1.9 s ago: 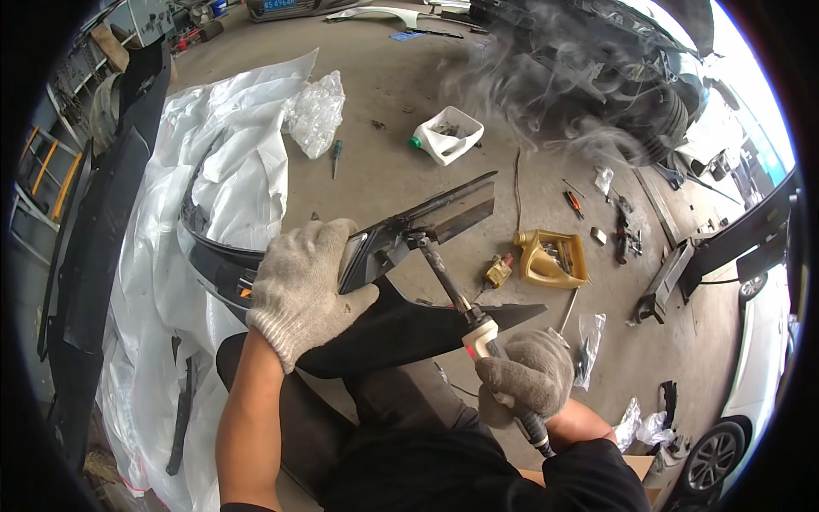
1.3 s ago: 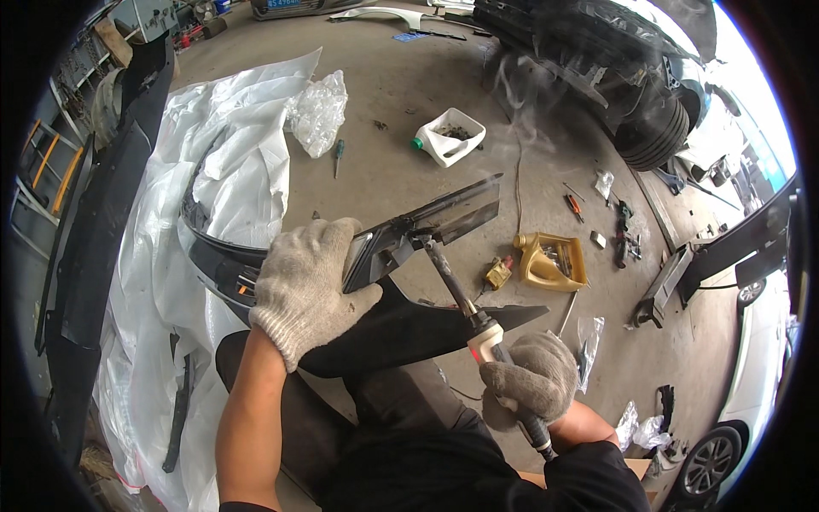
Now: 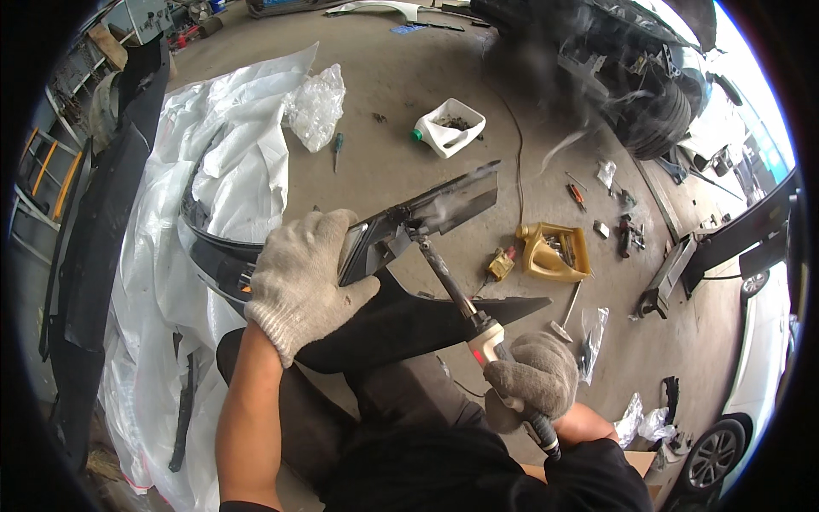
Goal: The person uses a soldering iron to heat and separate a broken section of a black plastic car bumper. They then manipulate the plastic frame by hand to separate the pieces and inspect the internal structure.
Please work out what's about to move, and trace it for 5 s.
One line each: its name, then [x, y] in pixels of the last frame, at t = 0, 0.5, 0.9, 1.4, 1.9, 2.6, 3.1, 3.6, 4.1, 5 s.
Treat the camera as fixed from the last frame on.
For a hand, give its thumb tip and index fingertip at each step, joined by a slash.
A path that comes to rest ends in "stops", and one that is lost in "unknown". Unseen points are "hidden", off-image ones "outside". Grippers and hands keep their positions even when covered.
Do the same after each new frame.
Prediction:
soldering iron with white and black handle: [485, 335] [487, 326] [489, 324] [496, 314] [509, 302] [578, 315] [570, 230] [565, 221] [575, 199] [614, 260]
curved black plastic bumper section with chrome trim: [365, 253] [362, 253] [363, 252] [364, 252] [365, 250] [362, 249] [347, 239] [337, 270] [341, 288] [303, 302]
thin black plastic welding rod: hidden hidden hidden hidden hidden hidden hidden [309, 498] [309, 498] [307, 380]
left hand: [359, 283]/[345, 220] [357, 283]/[344, 219] [357, 284]/[343, 218] [359, 283]/[343, 217] [359, 281]/[344, 218] [365, 275]/[348, 212] [364, 274]/[342, 207] [353, 303]/[286, 218] [297, 472]/[288, 477] [274, 397]/[272, 375]
right hand: [486, 403]/[478, 372] [485, 393]/[480, 364] [491, 387]/[484, 360] [504, 385]/[500, 354] [510, 382]/[525, 325] [569, 367]/[575, 332] [559, 271]/[579, 239] [544, 264]/[540, 243] [563, 252]/[558, 242] [616, 321]/[629, 271]

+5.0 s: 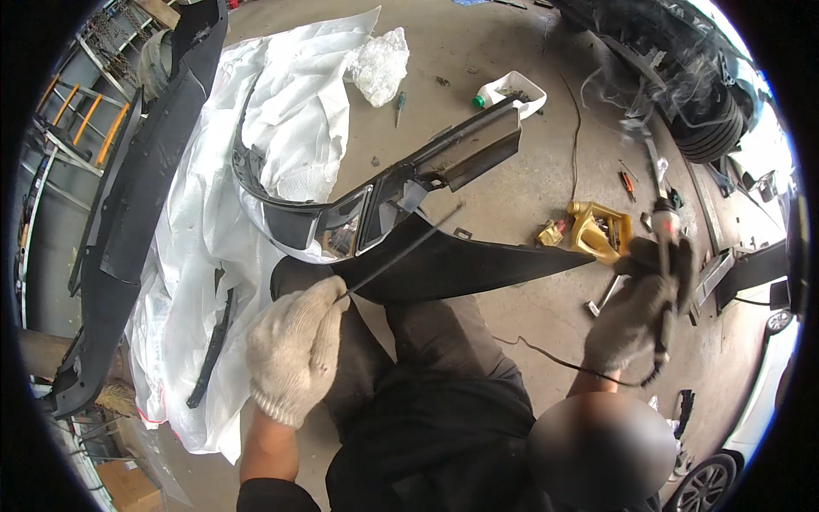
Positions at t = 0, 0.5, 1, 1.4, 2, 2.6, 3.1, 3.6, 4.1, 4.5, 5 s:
soldering iron with white and black handle: [665, 220] [679, 292] [589, 94] [590, 88] [598, 95] [672, 95] [637, 283] [544, 310] [523, 301] stops
thin black plastic welding rod: [399, 253] [320, 229] [368, 113] [371, 120] [363, 128] [335, 211] [379, 245] [387, 218] [387, 219] [391, 209] [391, 210]
left hand: [332, 306]/[335, 283] [287, 285]/[289, 262] [338, 211]/[346, 187] [349, 210]/[351, 184] [345, 215]/[347, 187] [315, 272]/[316, 246] [354, 287]/[353, 265] [356, 278]/[356, 252] [348, 278]/[351, 255] [346, 273]/[348, 254] [362, 262]/[358, 243]
right hand: [665, 275]/[677, 237] [686, 353]/[676, 284] [526, 147]/[565, 95] [534, 140]/[568, 94] [557, 139]/[589, 96] [734, 184]/[702, 110] [658, 303]/[631, 258] [562, 324]/[540, 326] [530, 322]/[524, 302] [531, 325]/[520, 311] [513, 326]/[513, 316]

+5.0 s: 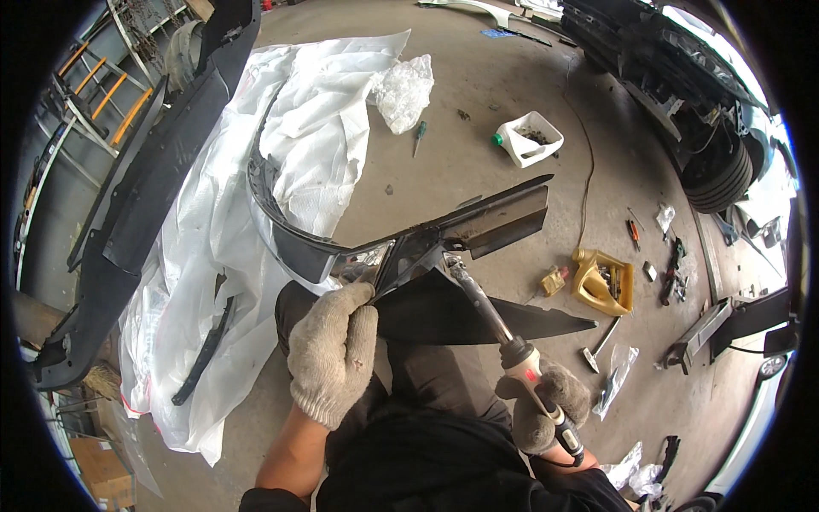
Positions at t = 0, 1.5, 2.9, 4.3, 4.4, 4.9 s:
soldering iron with white and black handle: [520, 358] [505, 355] [502, 359] [492, 356] stops
thin black plastic welding rod: [406, 275] [386, 264] stops
left hand: [368, 308]/[366, 290] [337, 296]/[336, 276] [332, 291]/[332, 271] [342, 293]/[341, 276] [342, 293]/[339, 277] [348, 293]/[345, 278]
right hand: [507, 379]/[508, 368] [488, 409]/[485, 388] [469, 401]/[471, 378] [482, 411]/[488, 386] stops

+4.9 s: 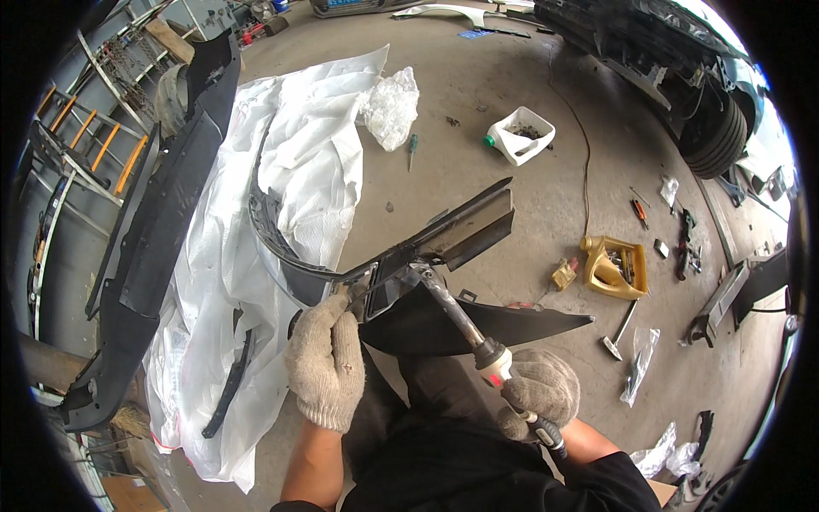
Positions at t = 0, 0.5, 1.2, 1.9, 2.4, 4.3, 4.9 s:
soldering iron with white and black handle: [494, 361] [494, 360] [496, 358] [512, 372] [519, 388] [441, 383] [441, 382]
thin black plastic welding rod: [380, 283] [382, 286] [386, 285] [280, 426] hidden hidden hidden
left hand: [346, 317]/[341, 303] [351, 317]/[344, 304] [357, 315]/[353, 301] [245, 379]/[246, 379] [283, 416]/[281, 414] [430, 404]/[466, 371] [420, 400]/[463, 373]
right hand: [491, 417]/[494, 390] [489, 417]/[492, 389] [494, 416]/[492, 391] [494, 424]/[494, 400] [517, 441]/[515, 412] [438, 445]/[427, 437] [439, 443]/[426, 442]

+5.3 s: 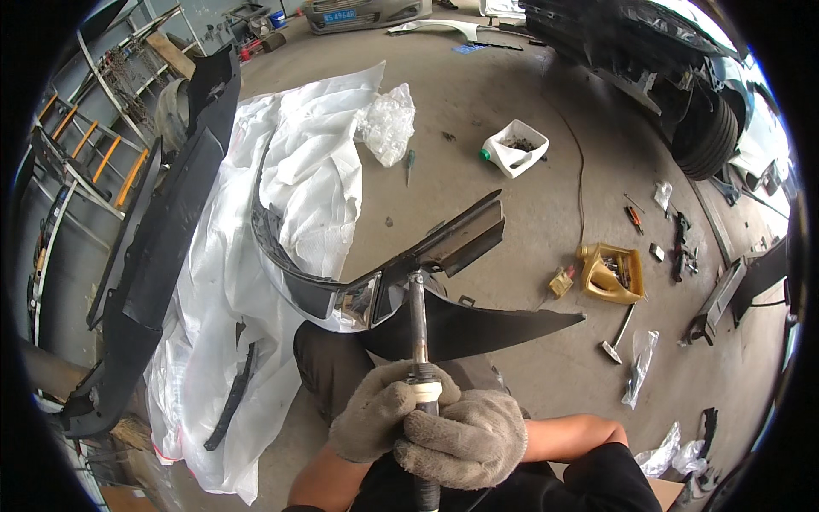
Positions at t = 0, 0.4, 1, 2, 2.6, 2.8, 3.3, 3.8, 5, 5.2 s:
soldering iron with white and black handle: [425, 385] [410, 381] [411, 382] [401, 382] [397, 388] [402, 385] [396, 388] [391, 393] [398, 405] [436, 402]
left hand: [404, 388]/[450, 389] [376, 378]/[433, 385] [373, 380]/[435, 388] [362, 378]/[427, 386] [361, 384]/[426, 393] [363, 380]/[431, 389] [359, 387]/[421, 395] [322, 383]/[412, 398] [367, 417]/[428, 402] [412, 423]/[455, 376]
right hand: [429, 456]/[399, 453] [404, 461]/[370, 449] [397, 465]/[358, 450] [399, 451]/[355, 448] [403, 458]/[353, 453] [402, 457]/[354, 456] [409, 456]/[357, 455] [396, 437]/[361, 446] [426, 463]/[404, 462] [434, 481]/[442, 469]

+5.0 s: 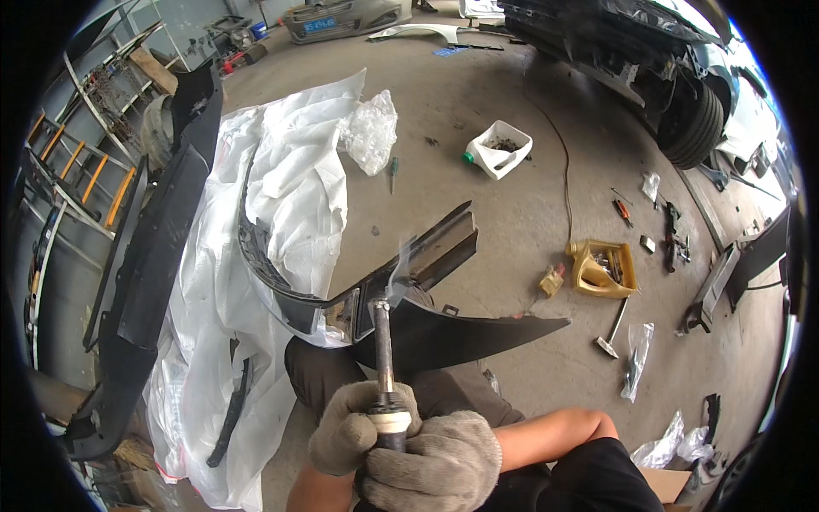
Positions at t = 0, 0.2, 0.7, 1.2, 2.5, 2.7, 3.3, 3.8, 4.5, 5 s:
soldering iron with white and black handle: [389, 416] [427, 412] [480, 391] [486, 379] [488, 375] [482, 379] [465, 385] [450, 394] [452, 386] [454, 385]
left hand: [358, 430]/[420, 411] [401, 435]/[446, 386] [488, 405]/[475, 394] [390, 330]/[341, 288] [402, 324]/[350, 281] [401, 324]/[349, 281] [387, 326]/[344, 281] [393, 325]/[339, 283] [390, 324]/[336, 282] [377, 323]/[336, 279]
right hand: [421, 472]/[397, 472] [429, 489]/[436, 478] [478, 447]/[473, 427] [486, 432]/[493, 431] [485, 438]/[484, 421] [477, 446]/[488, 429] [473, 438]/[475, 429] [445, 446]/[455, 432] [463, 440]/[460, 420] [470, 441]/[466, 426]

